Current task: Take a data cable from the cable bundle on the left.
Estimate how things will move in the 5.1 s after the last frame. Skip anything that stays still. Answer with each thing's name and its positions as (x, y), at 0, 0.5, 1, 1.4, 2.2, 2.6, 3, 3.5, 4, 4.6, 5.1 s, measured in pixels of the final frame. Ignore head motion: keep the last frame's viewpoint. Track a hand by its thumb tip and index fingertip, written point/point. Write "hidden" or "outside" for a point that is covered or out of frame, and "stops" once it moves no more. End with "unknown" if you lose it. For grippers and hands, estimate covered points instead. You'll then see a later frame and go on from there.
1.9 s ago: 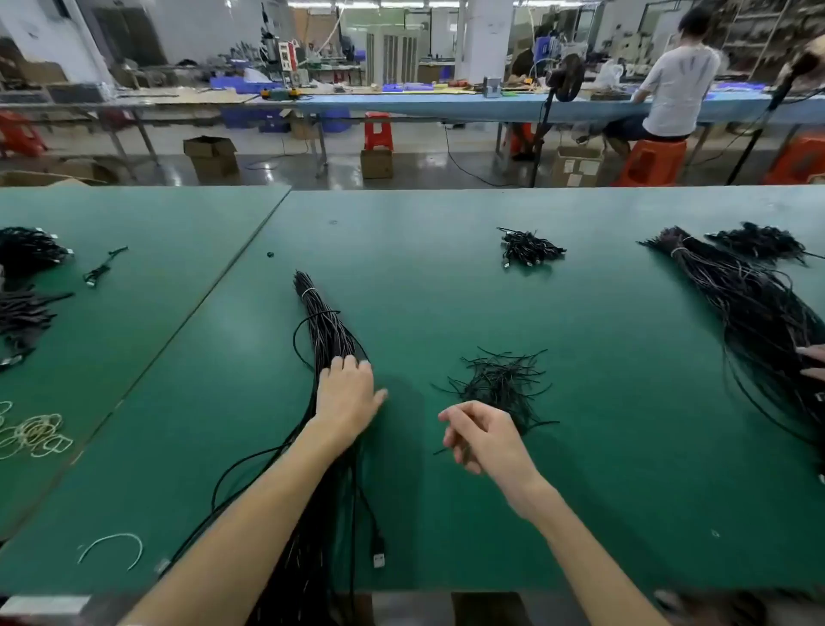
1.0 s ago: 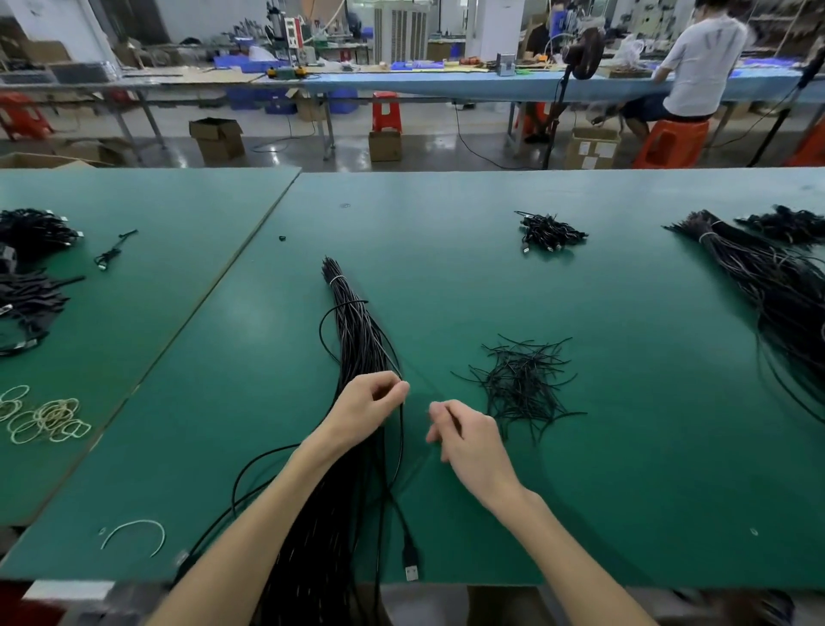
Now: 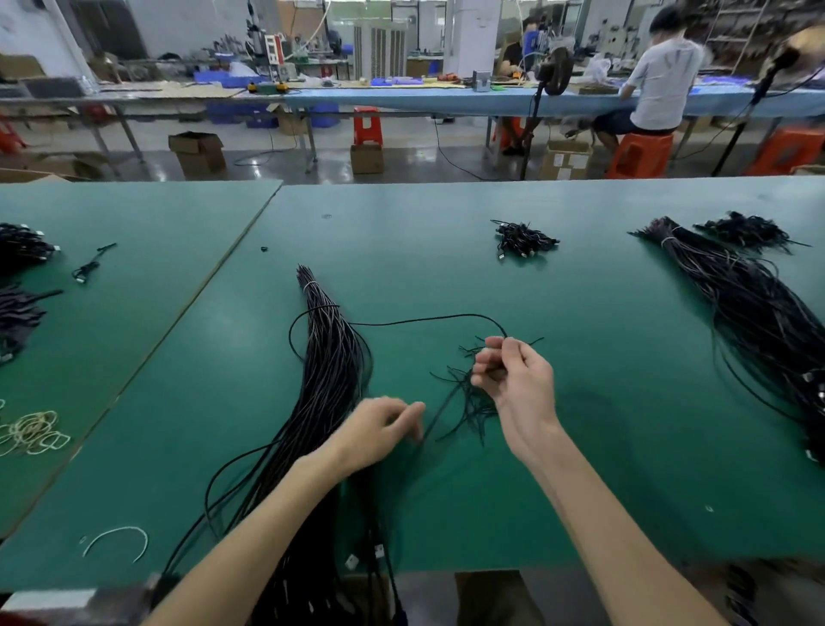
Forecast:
black USB data cable: (500, 332) (474, 349) (445, 424) (455, 419) (467, 412) (469, 421) (464, 427) (463, 422) (457, 424) (452, 448) (466, 416)
left hand: (427, 404)/(422, 439) (413, 406)/(423, 412) (380, 369)/(407, 378) (383, 370)/(370, 411) (362, 365)/(377, 374) (357, 363)/(368, 363) (352, 367)/(360, 355) (351, 364)/(372, 360) (348, 372)/(358, 354) (331, 362)/(330, 385) (439, 420)/(441, 466)
right hand: (507, 341)/(485, 347) (516, 325)/(500, 321) (467, 398)/(452, 400) (485, 393)/(468, 394) (503, 392)/(485, 389) (500, 394)/(482, 391) (487, 395)/(471, 395) (490, 394)/(472, 394) (491, 393)/(473, 395) (456, 403)/(441, 414) (492, 392)/(478, 392)

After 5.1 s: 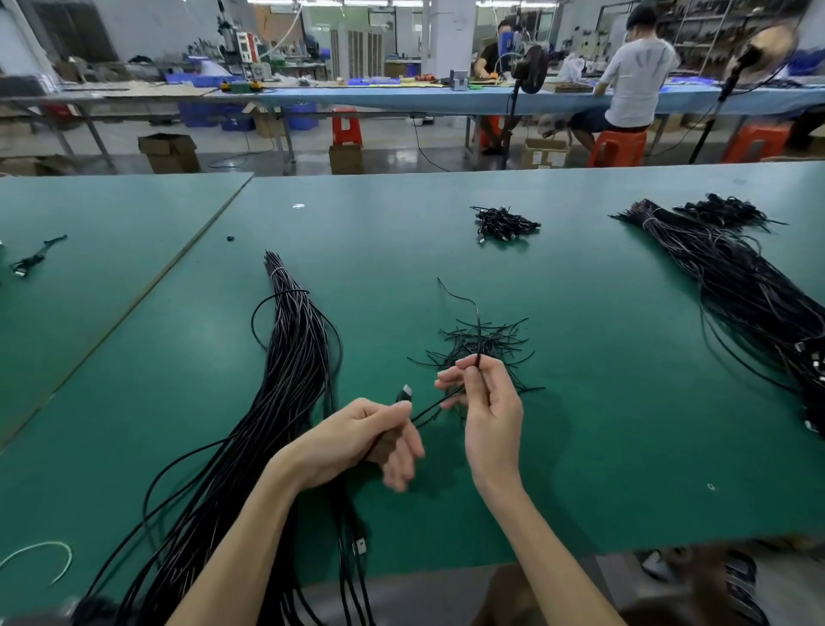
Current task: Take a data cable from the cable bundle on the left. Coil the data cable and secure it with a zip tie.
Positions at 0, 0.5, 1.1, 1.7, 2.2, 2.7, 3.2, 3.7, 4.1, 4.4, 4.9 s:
black USB data cable: (445, 398) (399, 407) (389, 420) (395, 418) (396, 454) (397, 457) (371, 415) (375, 408) (401, 389) (395, 384) (385, 393)
left hand: (414, 402)/(417, 454) (355, 354)/(388, 360) (329, 343)/(341, 376) (334, 356)/(348, 350) (377, 381)/(366, 385) (384, 363)/(398, 396) (324, 344)/(337, 358) (313, 341)/(329, 364) (392, 398)/(392, 411) (387, 372)/(403, 375) (368, 369)/(388, 350)
right hand: (473, 371)/(457, 371) (395, 407)/(397, 420) (395, 411)/(402, 433) (399, 410)/(415, 435) (409, 391)/(399, 379) (408, 402)/(398, 362) (370, 422)/(378, 396) (404, 403)/(398, 415) (420, 396)/(406, 392) (405, 401)/(405, 397) (394, 408)/(387, 422)

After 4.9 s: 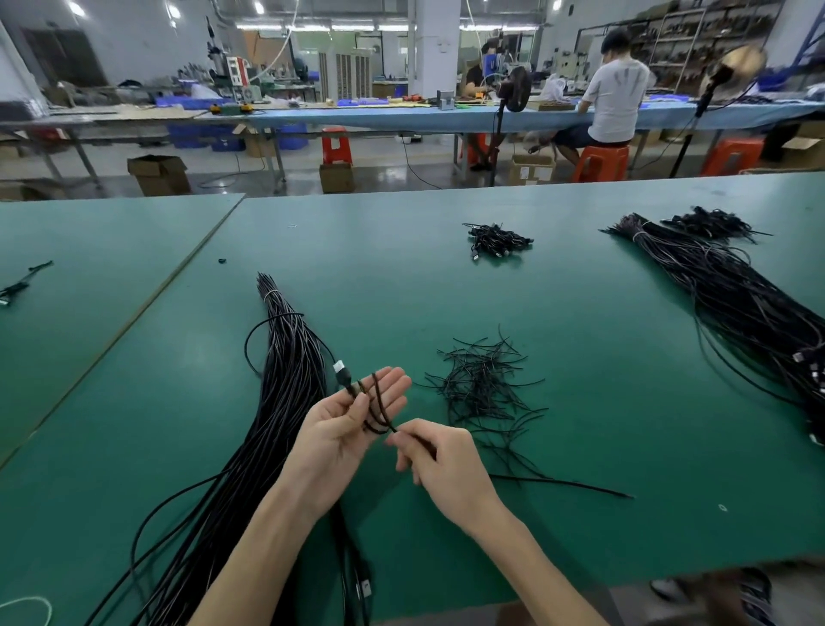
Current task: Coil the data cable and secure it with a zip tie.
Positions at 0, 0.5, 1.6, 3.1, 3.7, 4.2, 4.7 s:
black USB data cable: (385, 419) (379, 420) (374, 424) (393, 419) (352, 417) (388, 413) (396, 419)
left hand: (367, 395)/(387, 374) (368, 389)/(391, 382) (358, 402)/(343, 393) (392, 411)/(411, 407) (329, 393)/(322, 386) (382, 428)/(395, 441) (393, 413)/(414, 411)
right hand: (395, 435)/(388, 450) (396, 430)/(394, 422) (394, 432)/(395, 439) (408, 424)/(408, 439) (403, 432)/(411, 463) (419, 420)/(408, 445) (398, 437)/(388, 448)

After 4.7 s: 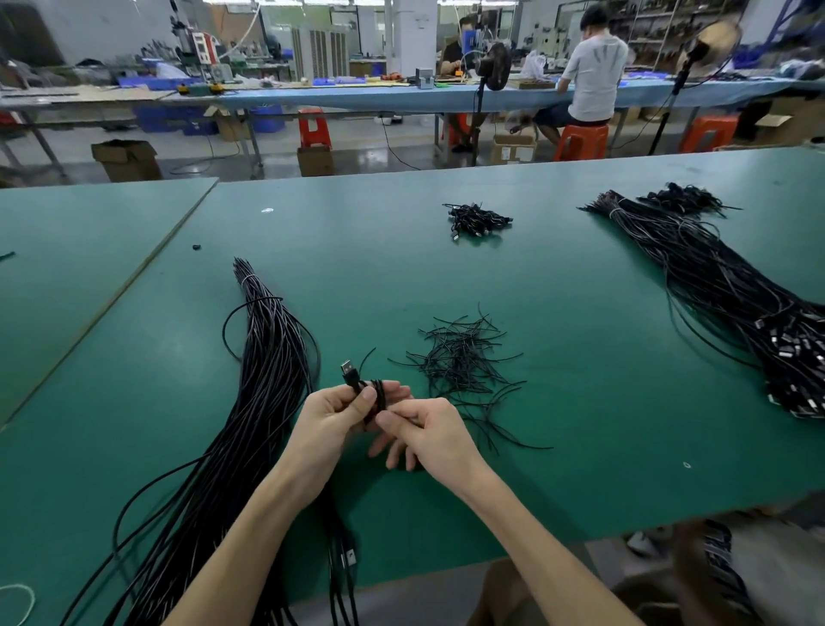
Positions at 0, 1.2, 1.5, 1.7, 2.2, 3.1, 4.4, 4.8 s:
left hand: (373, 390)/(394, 387) (376, 390)/(399, 401) (377, 395)/(396, 397) (377, 398)/(393, 398) (378, 399)/(395, 399) (364, 384)/(375, 402) (365, 386)/(378, 399) (373, 391)/(385, 395)
right hand: (379, 413)/(369, 425) (378, 418)/(378, 379) (379, 422)/(379, 378) (378, 426)/(378, 379) (374, 426)/(384, 390) (401, 401)/(393, 403) (380, 411)/(392, 397) (383, 415)/(394, 401)

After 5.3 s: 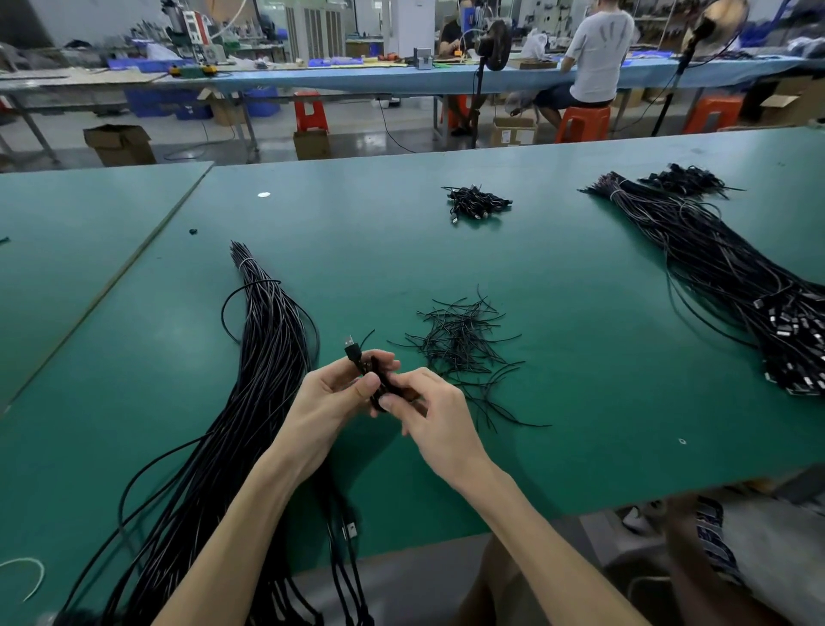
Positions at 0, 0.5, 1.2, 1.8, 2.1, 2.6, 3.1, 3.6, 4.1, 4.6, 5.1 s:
black USB data cable: (379, 382) (377, 380) (379, 377) (400, 384) (399, 385) (399, 385) (389, 385) (382, 379) (386, 378) (407, 359) (408, 363)
black twist tie: hidden hidden hidden hidden hidden hidden hidden hidden hidden (443, 346) (410, 372)
left hand: (375, 374)/(388, 359) (371, 370)/(385, 351) (373, 370)/(385, 364) (384, 397)/(407, 347) (378, 390)/(408, 359) (391, 387)/(398, 394) (371, 383)/(375, 400) (366, 378)/(368, 399) (371, 376)/(367, 396) (386, 365)/(400, 384) (402, 361)/(396, 393)
right hand: (384, 396)/(385, 380) (390, 400)/(384, 379) (398, 392)/(410, 391) (408, 382)/(410, 380) (411, 378)/(409, 372) (410, 383)/(405, 377) (403, 368)/(397, 376) (464, 347)/(482, 347) (481, 342)/(483, 348) (446, 339)/(446, 352) (413, 373)/(420, 388)

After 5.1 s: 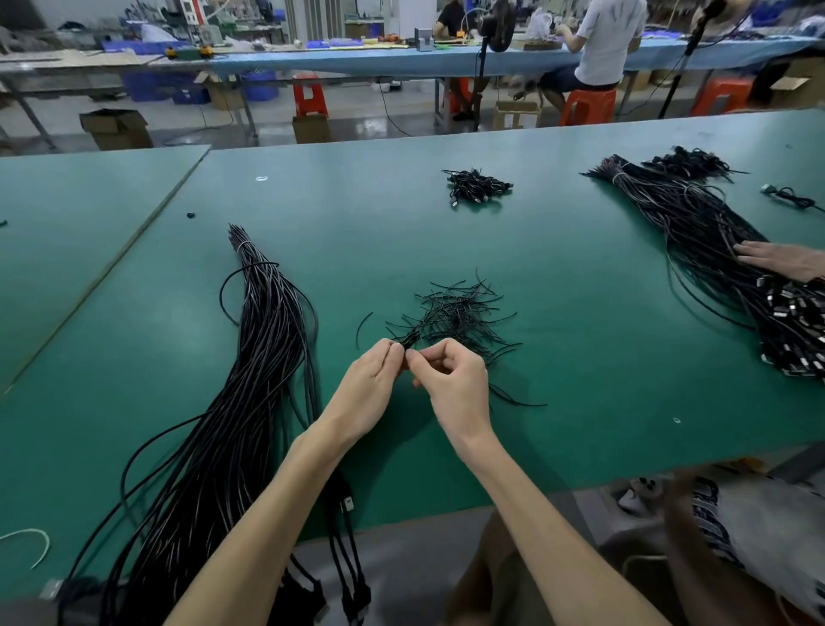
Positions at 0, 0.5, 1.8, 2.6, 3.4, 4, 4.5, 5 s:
black USB data cable: (405, 343) (407, 347) (403, 363) (409, 385) (385, 375) (399, 363) stops
black twist tie: (407, 352) (404, 355) (413, 366) (409, 374) (391, 367) (404, 360) (401, 360) (403, 368)
left hand: (399, 342)/(393, 372) (396, 341)/(394, 371) (402, 347)/(408, 383) (401, 384)/(404, 392) (394, 374)/(394, 375) (394, 370)/(394, 360) (389, 370)/(392, 363) (382, 379)/(394, 373)
right hand: (410, 353)/(417, 368) (404, 356)/(413, 371) (416, 356)/(419, 366) (410, 357)/(413, 355) (391, 364)/(397, 355) (411, 342)/(416, 361) (401, 357)/(408, 380) (403, 371)/(411, 390)

